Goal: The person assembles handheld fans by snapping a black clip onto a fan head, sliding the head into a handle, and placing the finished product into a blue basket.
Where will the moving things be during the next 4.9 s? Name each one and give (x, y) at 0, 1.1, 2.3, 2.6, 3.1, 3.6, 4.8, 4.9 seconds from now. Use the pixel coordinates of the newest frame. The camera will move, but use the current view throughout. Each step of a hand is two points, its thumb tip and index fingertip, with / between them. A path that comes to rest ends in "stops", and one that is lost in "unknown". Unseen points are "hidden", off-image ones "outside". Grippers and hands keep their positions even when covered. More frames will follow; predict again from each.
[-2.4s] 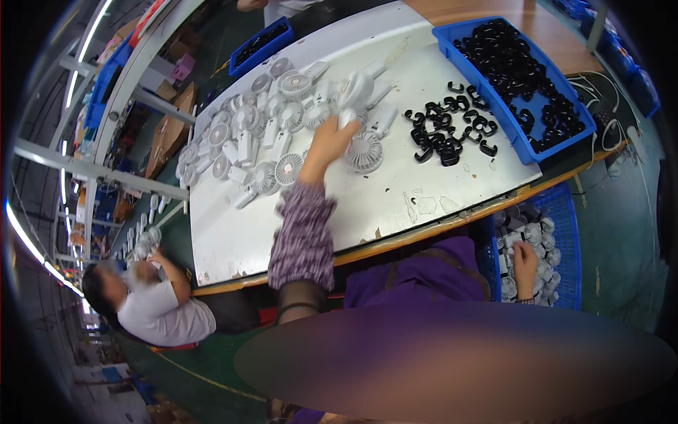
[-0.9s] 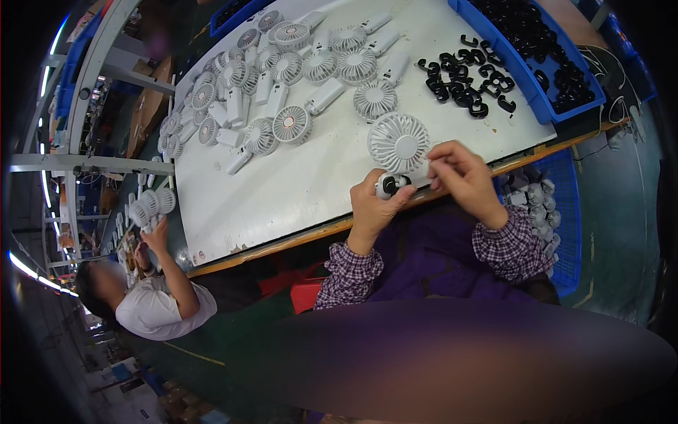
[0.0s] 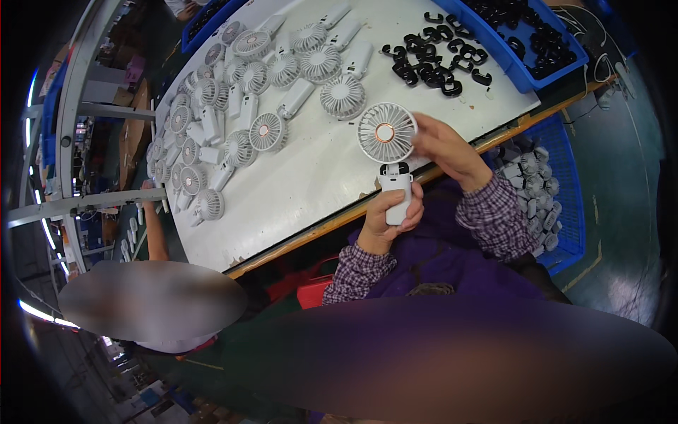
white handheld fan: (390, 157) (525, 201) hidden hidden hidden hidden hidden hidden
white handheld fan: (276, 122) (254, 119) (400, 167) (365, 131) (385, 151) (421, 139) hidden hidden
white handheld fan: (235, 156) (235, 156) (235, 156) (235, 156) (235, 156) (235, 156) (285, 166) (312, 166)
black C-shaped clip: hidden hidden hidden (465, 107) (389, 173) (414, 154) hidden hidden
left hand: (398, 191)/(420, 195) (274, 119)/(261, 114) (382, 183)/(392, 189) (375, 157)/(372, 152) (397, 175)/(386, 174) (397, 161)/(431, 172) (306, 184)/(282, 172) (333, 187)/(307, 172)
right hand: (405, 138)/(393, 119) (526, 194)/(524, 192) (474, 94)/(479, 83) (474, 111)/(473, 112) (422, 169)/(411, 165) (417, 118)/(413, 89) (513, 170)/(508, 164) (500, 158)/(495, 147)

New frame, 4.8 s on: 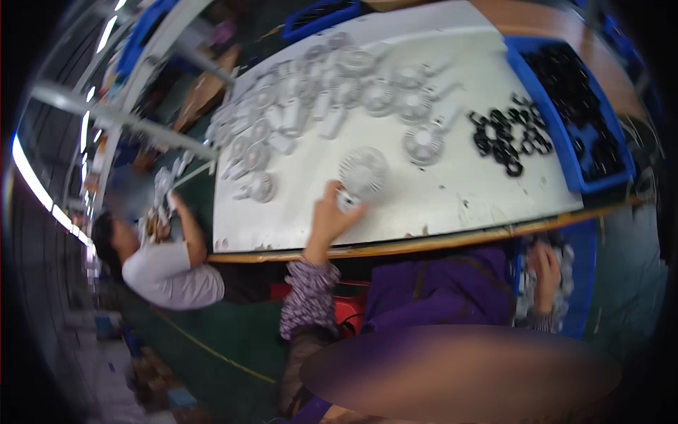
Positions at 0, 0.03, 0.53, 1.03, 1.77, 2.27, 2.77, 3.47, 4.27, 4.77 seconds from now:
white handheld fan: (359, 180) (387, 191) (453, 221) (467, 173) (495, 207) (525, 231) (542, 313) hidden hidden hidden
white handheld fan: (430, 137) (430, 137) (430, 137) (430, 137) (430, 137) (430, 137) (431, 127) (466, 232) (423, 196) (464, 189)
black C-shaped clip: hidden hidden hidden (491, 194) (464, 226) hidden hidden hidden hidden hidden
black C-shaped clip: hidden hidden hidden hidden hidden hidden hidden hidden (525, 127) (459, 211)
left hand: (364, 204)/(345, 185) (387, 216)/(369, 193) (429, 234)/(427, 241) (447, 201)/(446, 194) (460, 207)/(481, 243) (493, 258)/(503, 275) (448, 112)/(432, 97) (425, 224)/(426, 222) (424, 217)/(427, 214) (464, 215)/(455, 212)
right hand: (541, 257)/(538, 250) (534, 242)/(533, 231) (476, 205)/(477, 193) (505, 199)/(503, 195) (491, 189)/(483, 167) (516, 252)/(500, 226) (535, 313)/(545, 304) (478, 241)/(492, 202) (525, 140)/(525, 138) (473, 227)/(473, 229)

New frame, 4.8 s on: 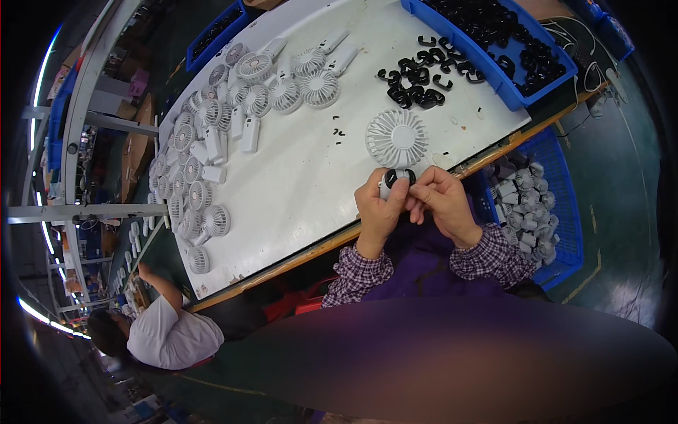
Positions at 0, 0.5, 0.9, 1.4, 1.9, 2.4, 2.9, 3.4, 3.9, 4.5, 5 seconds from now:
white handheld fan: (396, 153) (422, 162) (436, 170) hidden hidden hidden hidden hidden hidden hidden hidden
white handheld fan: (196, 258) (196, 258) (196, 258) (196, 258) (196, 258) (196, 258) (235, 190) (264, 219) (421, 217) (358, 151) (383, 145)
white handheld fan: hidden hidden hidden hidden (193, 223) (218, 203) (371, 103) stops
black C-shaped clip: (399, 176) (415, 176) hidden hidden hidden hidden hidden hidden hidden hidden hidden
black C-shaped clip: hidden hidden hidden hidden hidden hidden hidden hidden hidden (441, 78) (393, 171)
left hand: (405, 179)/(397, 179) (400, 175)/(438, 197) (410, 197)/(434, 204) (419, 213)/(426, 221) (174, 264)/(176, 266) (214, 184)/(202, 186) (242, 158)/(224, 158) (239, 191)/(235, 187) (426, 240)/(415, 222) (366, 180)/(370, 170) (394, 175)/(390, 171)
right hand: (419, 187)/(421, 189) (422, 152)/(418, 123) (440, 183)/(419, 166) (510, 243)/(510, 245) (506, 218)/(505, 217) (505, 216)/(506, 216) (492, 210)/(491, 211) (413, 208)/(406, 165) (425, 222)/(412, 192) (444, 83)/(447, 83) (407, 181)/(410, 182)

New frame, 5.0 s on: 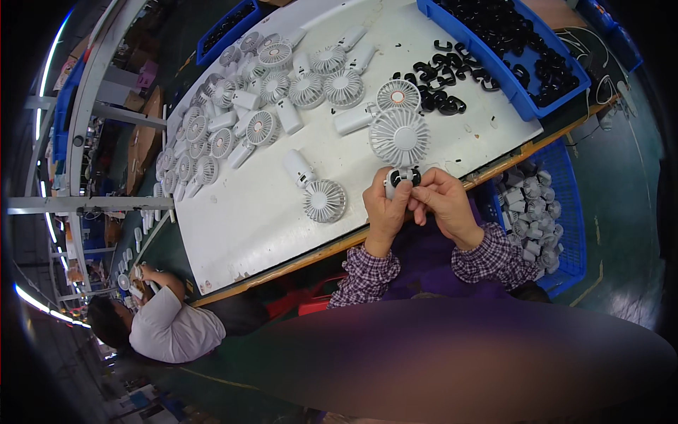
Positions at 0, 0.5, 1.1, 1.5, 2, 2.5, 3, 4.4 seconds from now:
white handheld fan: (398, 152) (432, 179) (500, 201) (535, 251) hidden hidden hidden hidden
white handheld fan: (385, 105) (385, 105) (385, 105) (389, 103) (413, 182) (399, 203) (381, 183) (430, 174)
black C-shaped clip: (405, 177) (427, 202) hidden hidden hidden hidden hidden hidden
black C-shaped clip: hidden hidden hidden hidden hidden hidden (463, 106) (429, 187)
left hand: (406, 181)/(401, 177) (417, 181)/(446, 211) (461, 214)/(465, 218) (377, 123)/(366, 105) (418, 205)/(421, 205) (385, 210)/(393, 217) (382, 204)/(388, 201) (426, 203)/(446, 213)
right hand: (418, 188)/(421, 189) (440, 162)/(422, 130) (504, 212)/(483, 182) (531, 246)/(535, 242) (486, 181)/(479, 158) (436, 166)/(427, 153) (465, 116)/(465, 112) (443, 164)/(437, 135)

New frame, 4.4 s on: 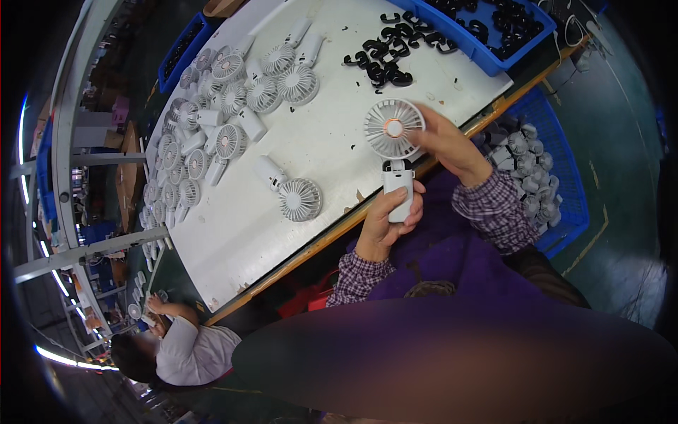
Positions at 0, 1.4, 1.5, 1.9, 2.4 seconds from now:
white handheld fan: (292, 192) (292, 192) (291, 194) (397, 175) (317, 170)
white handheld fan: (395, 152) (511, 171) hidden hidden hidden
left hand: (397, 182)/(421, 188) (280, 198)/(290, 176) (287, 197)/(290, 178) (408, 186)/(386, 175) (330, 181)/(338, 181)
right hand: (405, 139)/(395, 110) (511, 165)/(508, 165) (507, 157)/(504, 156) (394, 158)/(391, 140) (350, 65)/(352, 60)

